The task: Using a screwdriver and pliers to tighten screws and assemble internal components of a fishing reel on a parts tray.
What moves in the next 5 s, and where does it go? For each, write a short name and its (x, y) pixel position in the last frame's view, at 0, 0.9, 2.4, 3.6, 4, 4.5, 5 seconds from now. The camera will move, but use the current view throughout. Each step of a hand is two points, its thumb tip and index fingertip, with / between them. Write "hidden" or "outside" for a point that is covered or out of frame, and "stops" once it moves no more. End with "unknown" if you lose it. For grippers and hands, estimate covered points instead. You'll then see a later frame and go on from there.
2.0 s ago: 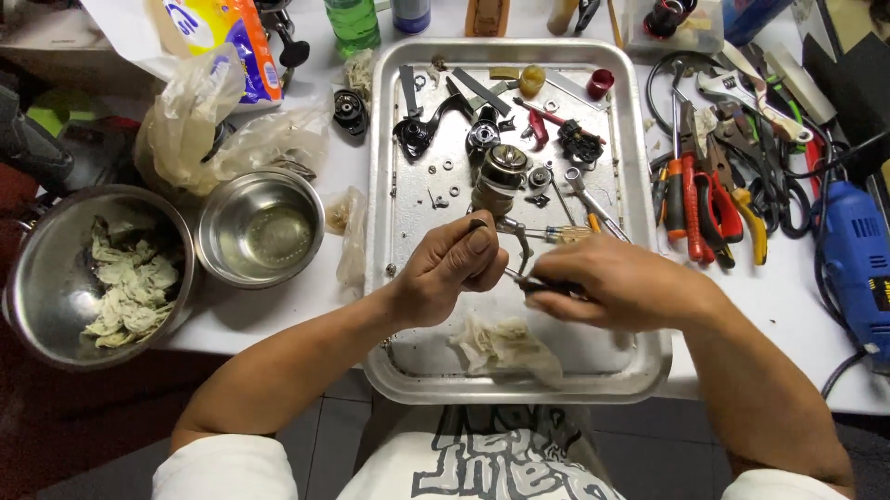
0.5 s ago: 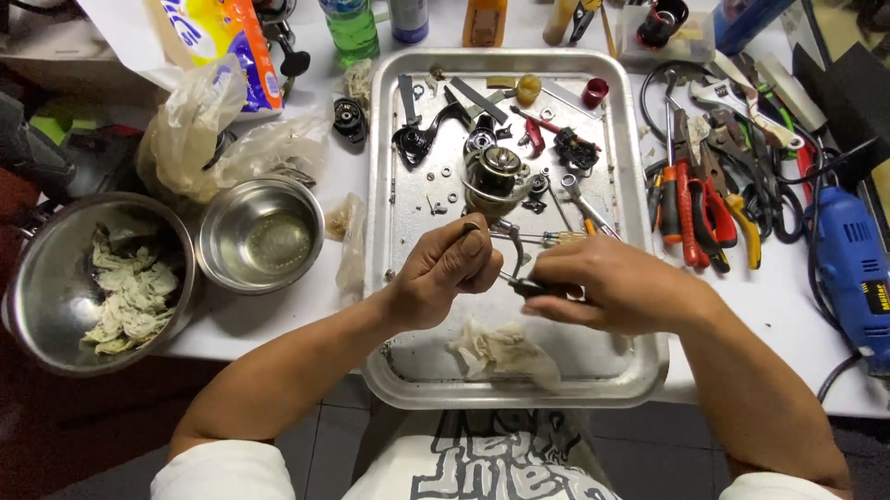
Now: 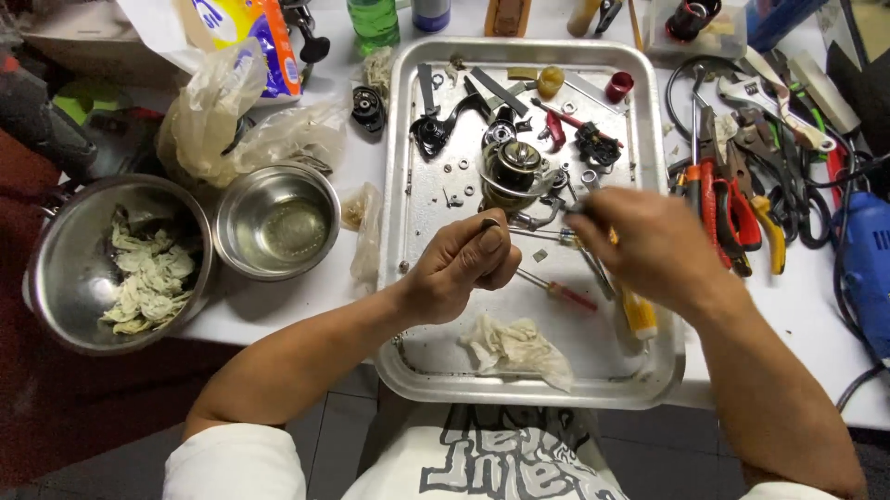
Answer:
right hand: (569, 229)/(585, 228) (564, 236)/(576, 241) (626, 263)/(627, 257) (635, 279)/(625, 263) (600, 246)/(603, 225) (682, 343)/(641, 338) (598, 270)/(586, 237)

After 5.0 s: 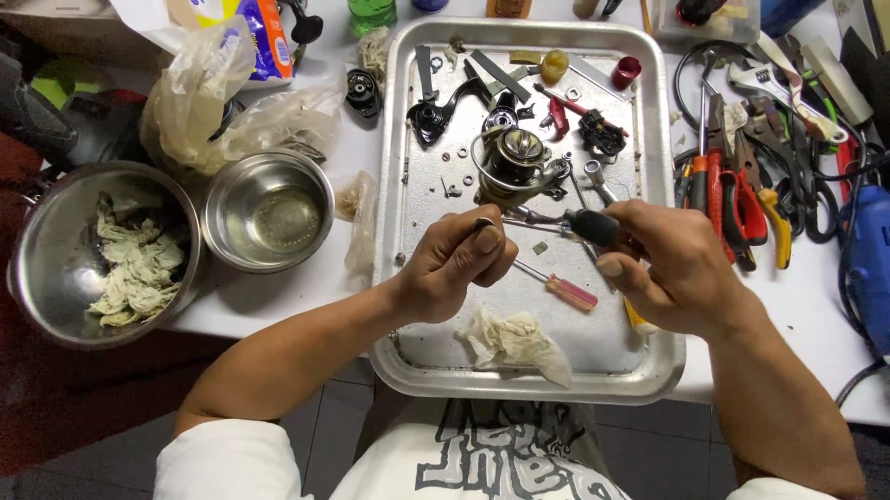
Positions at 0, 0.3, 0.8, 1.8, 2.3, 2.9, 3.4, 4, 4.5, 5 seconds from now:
metallic spinning fishing reel: (513, 169) (515, 174) (519, 169) (531, 185) (510, 173) (514, 172) (508, 166) (515, 171) (507, 165) (510, 166)
right hand: (604, 269)/(592, 234) (610, 239)/(613, 226) (687, 257)/(655, 251) (659, 275)/(630, 278) (597, 198)/(639, 181) (595, 248)/(594, 217) (652, 299)/(644, 302) (610, 217)/(611, 207) (677, 280)/(648, 277) (587, 271)/(561, 260)

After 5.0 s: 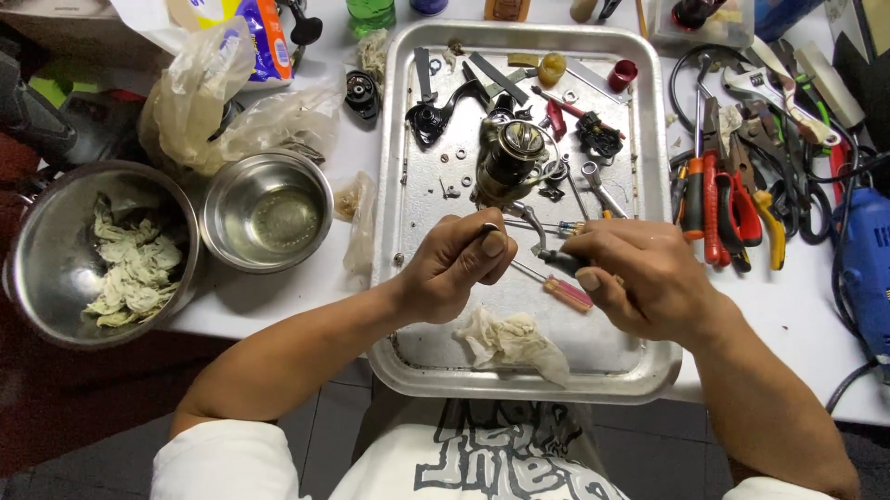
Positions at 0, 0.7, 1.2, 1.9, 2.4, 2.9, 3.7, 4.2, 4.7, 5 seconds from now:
left hand: (497, 232)/(488, 274) (490, 231)/(485, 272) (494, 239)/(485, 277) (495, 237)/(484, 279) (500, 231)/(492, 275) (500, 234)/(489, 274) (491, 230)/(480, 269) (495, 230)/(487, 271) (497, 235)/(486, 277) (496, 250)/(488, 274)
right hand: (586, 270)/(560, 259) (643, 354)/(621, 344) (619, 203)/(597, 203) (576, 220)/(578, 212) (544, 307)/(565, 303) (590, 210)/(591, 177) (562, 240)/(564, 248) (552, 302)/(560, 299) (579, 216)/(584, 213) (594, 207)/(594, 191)

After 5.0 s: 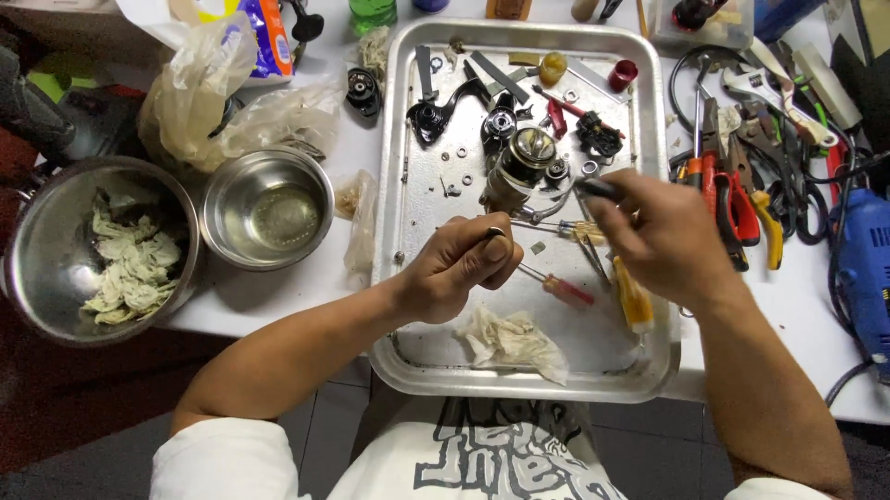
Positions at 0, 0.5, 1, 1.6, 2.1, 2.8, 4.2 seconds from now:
left hand: (499, 249)/(491, 274) (490, 222)/(485, 267) (497, 228)/(486, 269) (495, 227)/(485, 265) (502, 230)/(494, 270) (498, 226)/(493, 266) (502, 232)/(494, 270)
right hand: (594, 208)/(594, 192) (546, 286)/(561, 286) (596, 223)/(591, 231) (566, 274)/(567, 278) (564, 231)/(577, 236) (556, 251)/(557, 251) (550, 289)/(565, 294)

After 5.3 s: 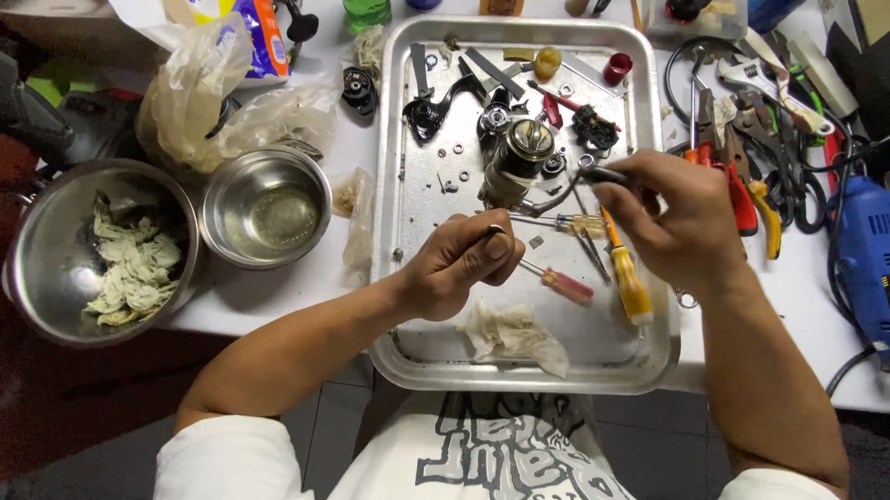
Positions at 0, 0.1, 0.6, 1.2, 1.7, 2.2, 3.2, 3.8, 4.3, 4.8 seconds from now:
metallic spinning fishing reel: (517, 164) (515, 162) (515, 166) (514, 166) (513, 163) (500, 155) (517, 169) (509, 158) stops
left hand: (500, 249)/(489, 271) (500, 239)/(489, 264) (498, 247)/(491, 272) (501, 234)/(493, 275) (498, 237)/(488, 263) (487, 240)/(479, 261) (504, 250)/(490, 271) (495, 237)/(485, 262) (491, 228)/(484, 264) (497, 240)/(483, 264)
right hand: (598, 192)/(600, 178) (548, 254)/(554, 247) (601, 198)/(600, 192) (603, 212)/(600, 220) (588, 244)/(594, 222) (595, 383)/(584, 377) (606, 232)/(603, 228) (622, 246)/(605, 214) (560, 238)/(558, 233) (626, 213)/(603, 206)

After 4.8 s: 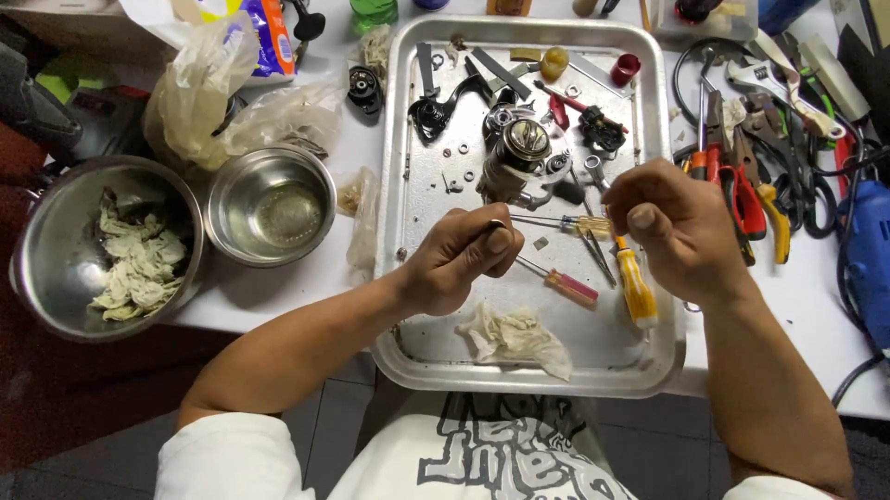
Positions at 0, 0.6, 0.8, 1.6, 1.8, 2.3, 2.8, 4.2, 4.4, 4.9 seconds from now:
metallic spinning fishing reel: (515, 160) (526, 174) (508, 154) (519, 165) (518, 157) (531, 179) (516, 165) (528, 174) (521, 160) (521, 168)
left hand: (501, 241)/(487, 264) (508, 257)/(493, 278) (499, 236)/(494, 271) (500, 253)/(485, 273) (499, 247)/(485, 270) (512, 259)/(500, 292) (503, 238)/(498, 275) (511, 267)/(495, 285) (510, 261)/(494, 276) (512, 260)/(497, 277)
right hand: (633, 215)/(609, 208) (617, 200)/(620, 203) (598, 398)/(553, 361) (582, 197)/(588, 193) (638, 388)/(588, 373) (625, 218)/(603, 216) (643, 284)/(604, 280) (600, 191)/(604, 174) (629, 376)/(592, 371) (631, 205)/(599, 180)

